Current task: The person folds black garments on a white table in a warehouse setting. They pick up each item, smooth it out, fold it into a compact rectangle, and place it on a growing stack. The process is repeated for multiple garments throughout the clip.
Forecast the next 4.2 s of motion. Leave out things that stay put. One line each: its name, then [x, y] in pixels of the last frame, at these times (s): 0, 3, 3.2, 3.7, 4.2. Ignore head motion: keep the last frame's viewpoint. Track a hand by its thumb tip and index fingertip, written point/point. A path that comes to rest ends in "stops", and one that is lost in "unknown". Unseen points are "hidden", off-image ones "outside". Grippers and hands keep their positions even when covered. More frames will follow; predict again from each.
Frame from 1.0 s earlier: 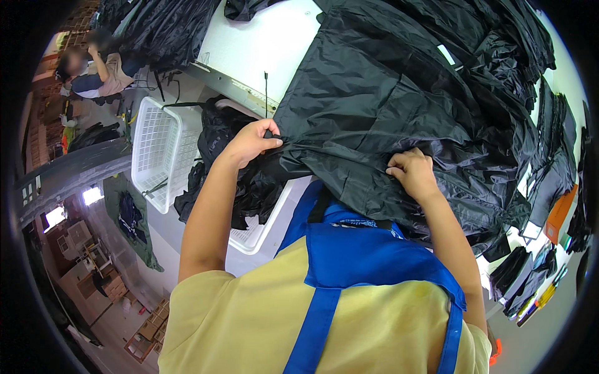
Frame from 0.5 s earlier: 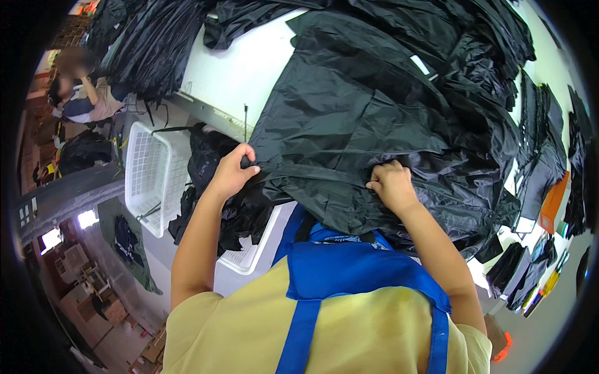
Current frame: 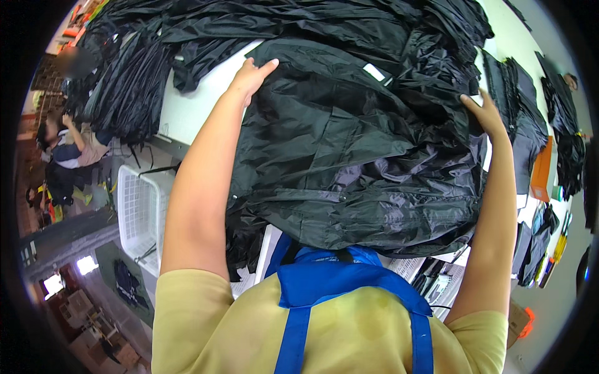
black rain jacket: [360, 150] [384, 132] [356, 93] [368, 121] [361, 120]
left hand: [274, 66]/[251, 63] [378, 203]/[388, 179] [378, 189]/[373, 176] [376, 241]/[382, 227] [243, 142]/[242, 149]
right hand: [461, 95]/[472, 89] [357, 231]/[352, 200] [449, 155]/[452, 125] [483, 159]/[486, 148] [412, 176]/[420, 156]

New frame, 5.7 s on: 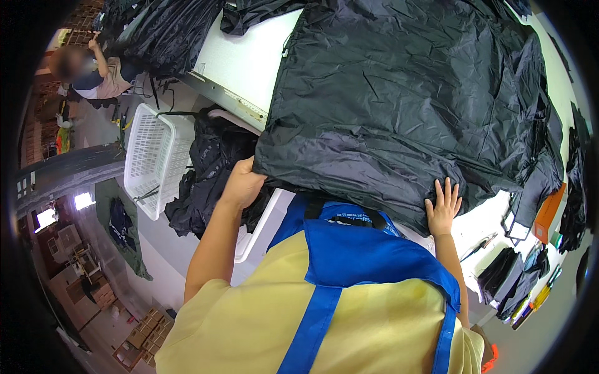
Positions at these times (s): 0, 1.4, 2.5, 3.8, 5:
black rain jacket: [393, 117] [399, 121] [408, 119] [413, 122] [403, 124]
left hand: [271, 173]/[277, 158] [279, 179]/[292, 168] [283, 123]/[285, 123] [334, 39]/[347, 27] [328, 113]/[314, 108]
right hand: [428, 201]/[438, 182] [442, 229]/[440, 215] [483, 189]/[483, 197] [468, 175]/[475, 168] [454, 171]/[458, 165]

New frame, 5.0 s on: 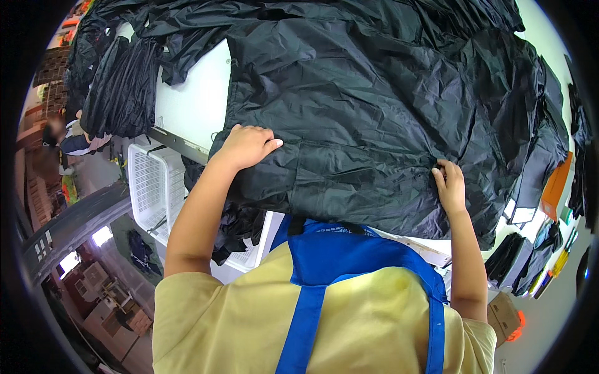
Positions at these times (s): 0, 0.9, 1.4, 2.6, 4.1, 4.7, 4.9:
black rain jacket: [365, 136] [384, 138] [384, 138] [379, 141] [343, 126] [332, 180] [338, 188]
left hand: [280, 145]/[267, 141] [439, 126]/[453, 105] [450, 133]/[466, 109] [425, 60]/[407, 57] [262, 25]/[258, 19] [210, 178]/[209, 177] [227, 175]/[221, 162]
right hand: [434, 172]/[439, 164] [529, 59]/[521, 70] [571, 159]/[570, 142] [475, 171]/[489, 161] [454, 89]/[462, 67] [418, 247]/[417, 242] [402, 242]/[400, 237]

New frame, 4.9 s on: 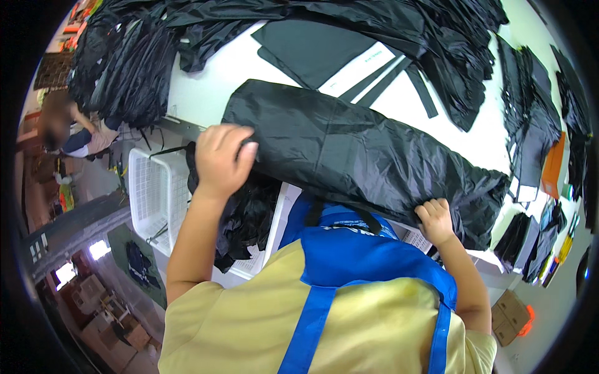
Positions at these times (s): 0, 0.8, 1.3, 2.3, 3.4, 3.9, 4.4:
black rain jacket: [360, 161] [389, 155] [380, 152] [413, 165] [440, 177] stops
left hand: [252, 146]/[247, 133] [316, 146]/[319, 115] [268, 129]/[249, 112] [364, 170]/[361, 130] [375, 166]/[393, 140] stops
right hand: [421, 221]/[419, 214] [503, 180]/[504, 162] [404, 169]/[428, 149] [415, 150]/[405, 147] [512, 249]/[502, 254] [511, 246]/[505, 252] [504, 252]/[499, 250]

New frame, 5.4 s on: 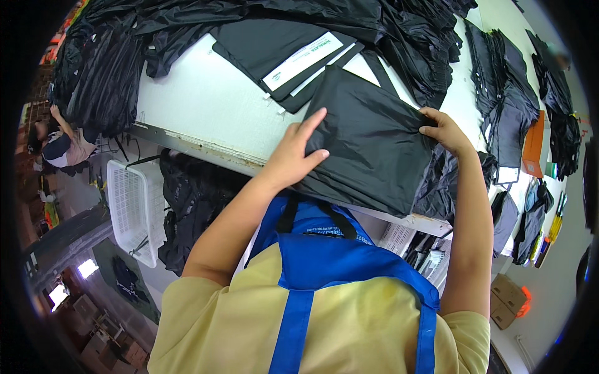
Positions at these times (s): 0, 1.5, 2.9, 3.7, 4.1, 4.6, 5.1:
black rain jacket: [426, 182] [442, 150] [397, 168] [393, 170] [398, 171] [408, 167] [391, 176]
left hand: [323, 153]/[319, 108] [442, 176]/[454, 157] [382, 133]/[363, 127] [369, 141]/[360, 134] [371, 144]/[361, 138] [392, 198]/[389, 194] [379, 194]/[380, 201]
right hand: [420, 133]/[414, 115] [422, 209]/[432, 170] [417, 193]/[413, 187] [467, 188]/[472, 188] [418, 204]/[417, 198] [441, 189]/[446, 171] [361, 226]/[410, 191]

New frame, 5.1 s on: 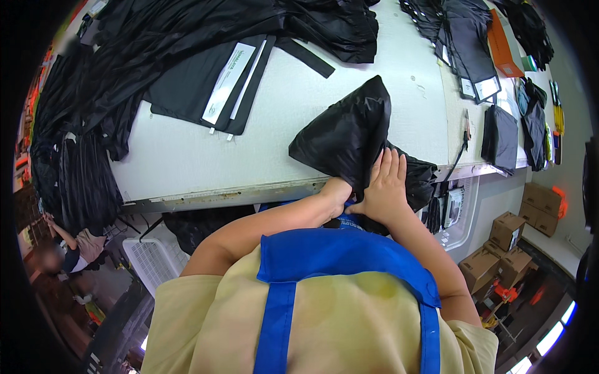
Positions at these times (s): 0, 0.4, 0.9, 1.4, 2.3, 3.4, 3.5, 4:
black rain jacket: [360, 145] [369, 142] [322, 162] [350, 107] [324, 155] [322, 148] [327, 146] [342, 144]
black storage pouch with white label: [204, 82] [204, 82] [204, 82] [207, 102] [201, 118] [276, 58] [288, 52] [317, 70]
left hand: [358, 168]/[363, 172] [332, 118]/[299, 83] [283, 141]/[286, 125] [215, 124]/[222, 109] [265, 168]/[260, 164] [261, 139]/[244, 111] [267, 140]/[259, 111] [285, 172]/[273, 141]
right hand: [352, 207]/[385, 152] [393, 183]/[388, 147] [366, 200]/[357, 165] [368, 146]/[373, 118] [311, 157]/[313, 125] [301, 119]/[308, 106] [307, 114]/[317, 108] [338, 106]/[330, 104]

